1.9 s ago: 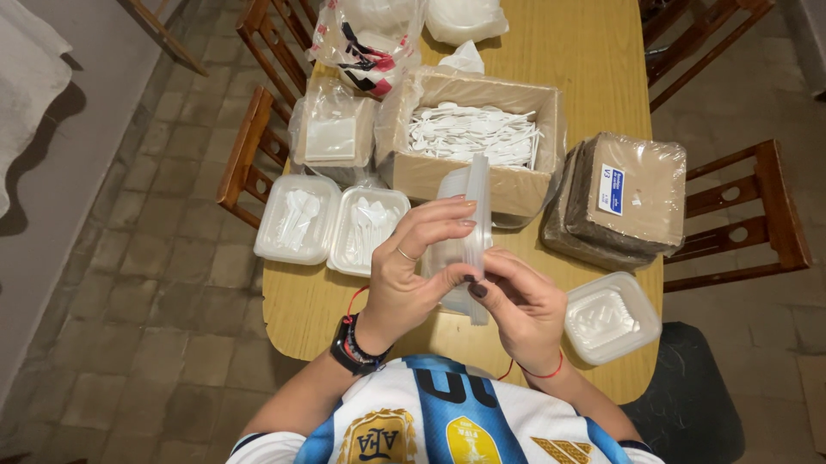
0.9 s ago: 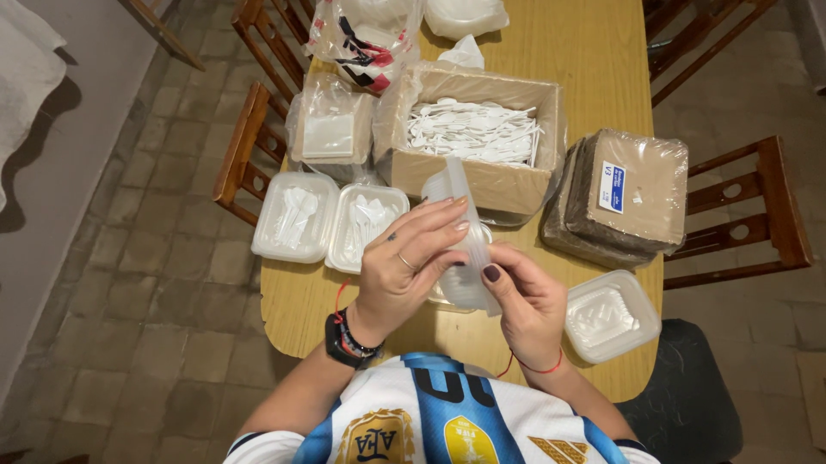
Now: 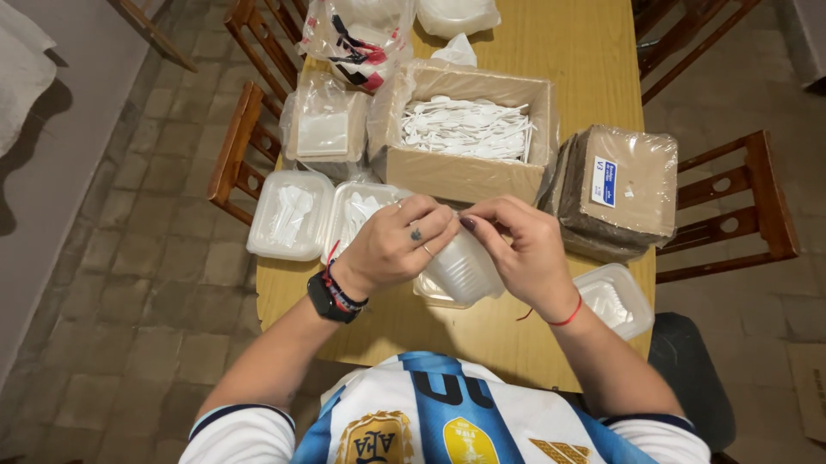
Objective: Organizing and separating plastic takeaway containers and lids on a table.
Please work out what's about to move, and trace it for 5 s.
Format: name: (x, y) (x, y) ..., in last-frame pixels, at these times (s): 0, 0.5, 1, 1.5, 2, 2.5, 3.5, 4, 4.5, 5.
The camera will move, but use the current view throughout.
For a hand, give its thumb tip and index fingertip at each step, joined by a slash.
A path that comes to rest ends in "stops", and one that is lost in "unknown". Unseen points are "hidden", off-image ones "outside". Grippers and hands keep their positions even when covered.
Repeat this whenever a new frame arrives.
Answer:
stack of clear plastic containers: (454, 258) (452, 245) (451, 239) (466, 247) (419, 219) (460, 233) (441, 185) (441, 183) (432, 176) (420, 173)
clear plastic container: hidden hidden hidden (509, 184) (658, 157) (631, 173) stops
left hand: (438, 238)/(455, 217) (445, 234)/(463, 211) (447, 241)/(465, 222) (427, 225)/(427, 213) (395, 225)/(396, 191) (426, 237)/(449, 213) (457, 269)/(436, 188) (474, 275)/(444, 209) (472, 266)/(442, 212) (473, 260)/(441, 213)
right hand: (471, 218)/(470, 214) (473, 220)/(480, 215) (487, 208)/(493, 205) (580, 149)/(579, 145) (624, 184)/(619, 165) (512, 218)/(523, 179) (451, 278)/(450, 254) (479, 274)/(480, 245) (484, 271)/(488, 255) (481, 261)/(487, 257)

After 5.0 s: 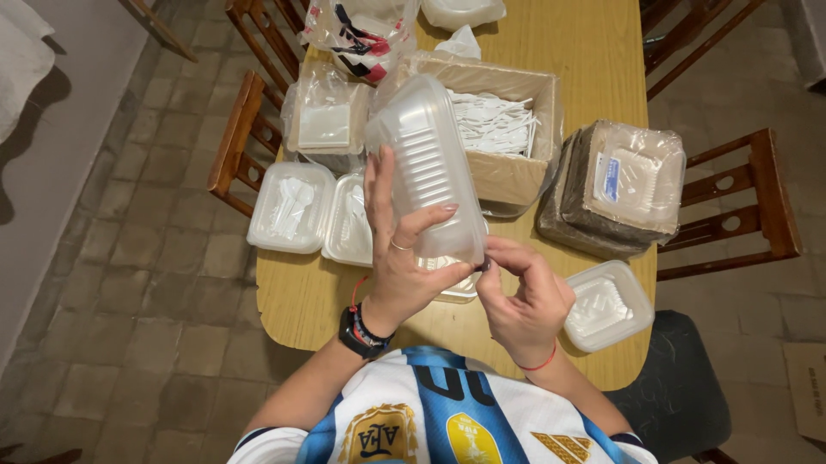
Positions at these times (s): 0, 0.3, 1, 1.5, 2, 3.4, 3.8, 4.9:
stack of clear plastic containers: (429, 170) (432, 172) (429, 174) (425, 172) (367, 163) (414, 161) (432, 175) (442, 178)
clear plastic container: hidden hidden (474, 172) (455, 171) (486, 175) (454, 271) stops
left hand: (479, 258)/(450, 210) (478, 260)/(450, 214) (474, 264)/(441, 211) (455, 261)/(424, 194) (376, 225)/(339, 164) (443, 258)/(412, 179) (464, 263)/(434, 193) (469, 267)/(446, 201)
right hand: (488, 260)/(494, 255) (491, 261)/(501, 257) (510, 257)/(516, 254) (458, 275)/(456, 249) (499, 248)/(497, 236) (473, 253)/(469, 233) (473, 257)/(469, 235) (480, 255)/(479, 244)

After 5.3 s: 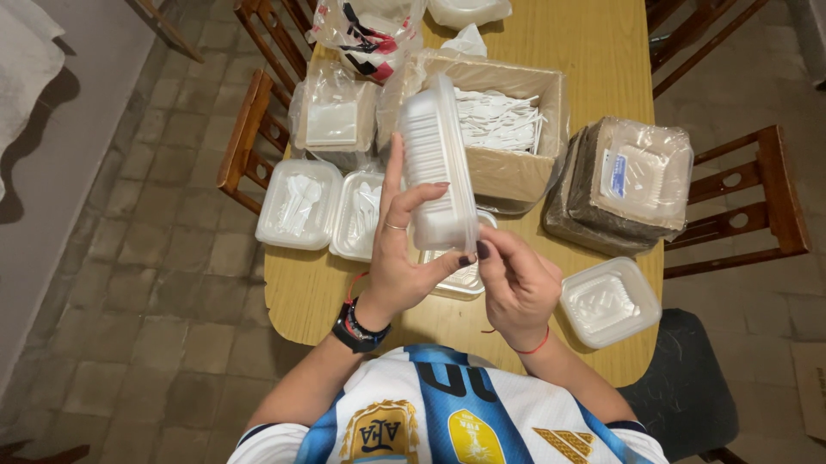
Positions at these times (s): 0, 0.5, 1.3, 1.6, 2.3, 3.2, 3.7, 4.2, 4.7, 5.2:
stack of clear plastic containers: (439, 168) (427, 165) (414, 168) (424, 181) (419, 188) (371, 174) (372, 179) (410, 181) (432, 183) (428, 175)
clear plastic container: hidden hidden hidden hidden (446, 184) (497, 197) (458, 242) (447, 260) stops
left hand: (474, 254)/(442, 190) (468, 243)/(434, 194) (459, 244)/(433, 202) (459, 256)/(431, 207) (443, 252)/(419, 203) (376, 218)/(349, 168) (375, 226)/(350, 177) (428, 245)/(407, 186) (459, 263)/(433, 199) (466, 260)/(432, 200)
right hand: (484, 243)/(480, 229) (478, 242)/(486, 237) (473, 243)/(484, 235) (469, 253)/(473, 250) (484, 249)/(490, 251) (495, 258)/(491, 246) (453, 286)/(447, 276) (463, 250)/(460, 234) (477, 260)/(479, 238) (482, 262)/(482, 248)

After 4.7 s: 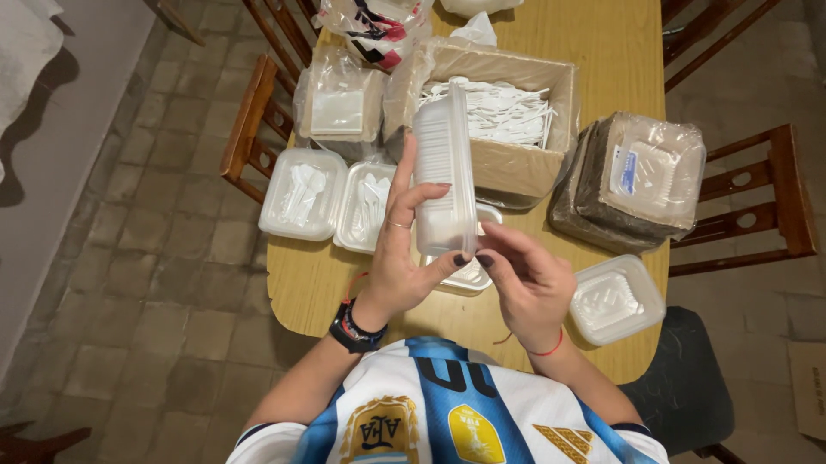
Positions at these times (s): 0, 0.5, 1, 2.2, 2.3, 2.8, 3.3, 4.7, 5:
stack of clear plastic containers: (443, 173) (439, 165) (442, 166) (434, 164) (434, 165) (430, 167) (360, 158) (445, 170) (444, 169)
clear plastic container: hidden hidden hidden hidden hidden (470, 165) (511, 197) (463, 263) (463, 263)
left hand: (468, 255)/(444, 189) (475, 253)/(442, 190) (477, 253)/(449, 193) (475, 248)/(445, 205) (474, 250)/(443, 204) (457, 249)/(432, 192) (370, 209)/(339, 164) (468, 255)/(443, 189) (473, 252)/(446, 193)
right hand: (485, 253)/(488, 231) (491, 255)/(492, 240) (491, 256)/(495, 244) (497, 252)/(504, 248) (499, 251)/(507, 249) (478, 261)/(501, 219) (488, 261)/(484, 244) (488, 253)/(488, 233) (488, 254)/(491, 235)

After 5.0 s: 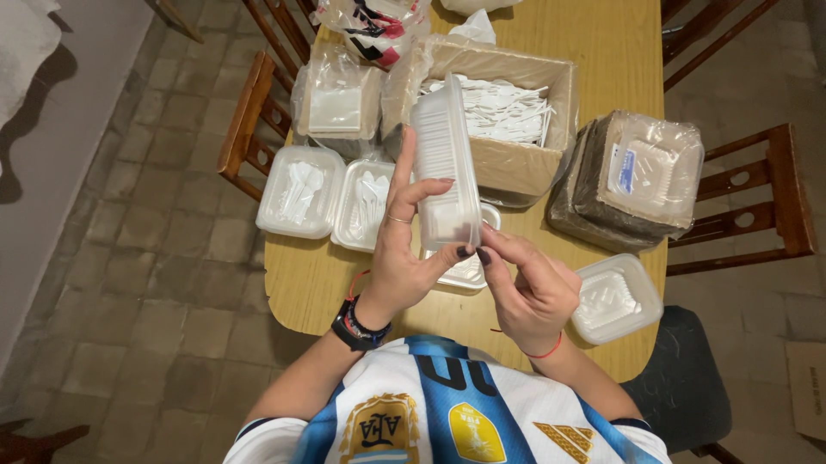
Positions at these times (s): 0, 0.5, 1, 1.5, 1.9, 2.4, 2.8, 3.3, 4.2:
stack of clear plastic containers: (444, 164) (448, 166) (452, 167) (460, 173) (465, 175) (462, 171) (468, 178) stops
left hand: (472, 246)/(446, 187) (471, 245)/(449, 186) (480, 255)/(456, 194) (482, 265)/(462, 194) (480, 263)/(462, 203) (485, 265)/(464, 201) (484, 274)/(469, 206) stops
right hand: (487, 249)/(490, 229) (489, 252)/(489, 231) (498, 255)/(505, 234) (500, 260)/(505, 239) (502, 266)/(512, 242) (494, 275)/(519, 243) (502, 271)/(521, 252) (508, 271)/(521, 258) (498, 267)/(519, 256)

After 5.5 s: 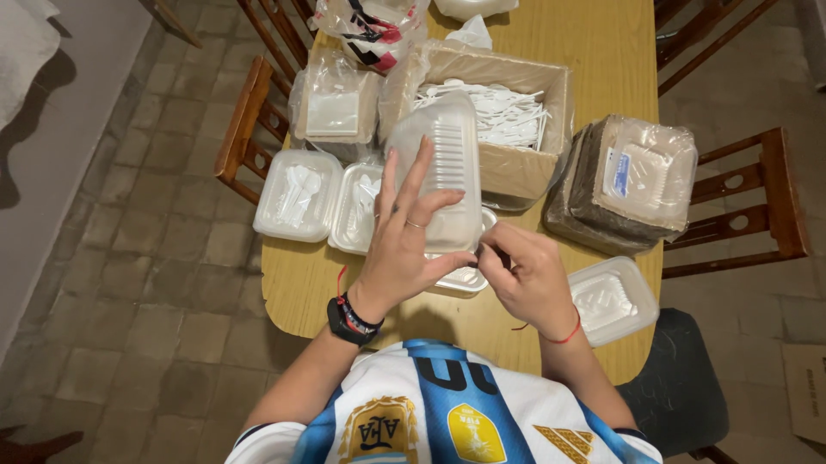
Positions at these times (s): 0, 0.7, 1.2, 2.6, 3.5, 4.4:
stack of clear plastic containers: (435, 174) (480, 186) (487, 188) (368, 136) (468, 143) (481, 178)
clear plastic container: hidden hidden (512, 194) (495, 222) (462, 251) (462, 251)
left hand: (477, 261)/(457, 198) (457, 243)/(442, 189) (456, 240)/(449, 189) (324, 186)/(320, 189) (413, 206)/(412, 206) (460, 248)/(454, 244)
right hand: (484, 248)/(486, 254) (470, 241)/(472, 247) (468, 242)/(470, 249) (475, 264)/(468, 256) (449, 233)/(461, 207) (468, 267)/(479, 242)

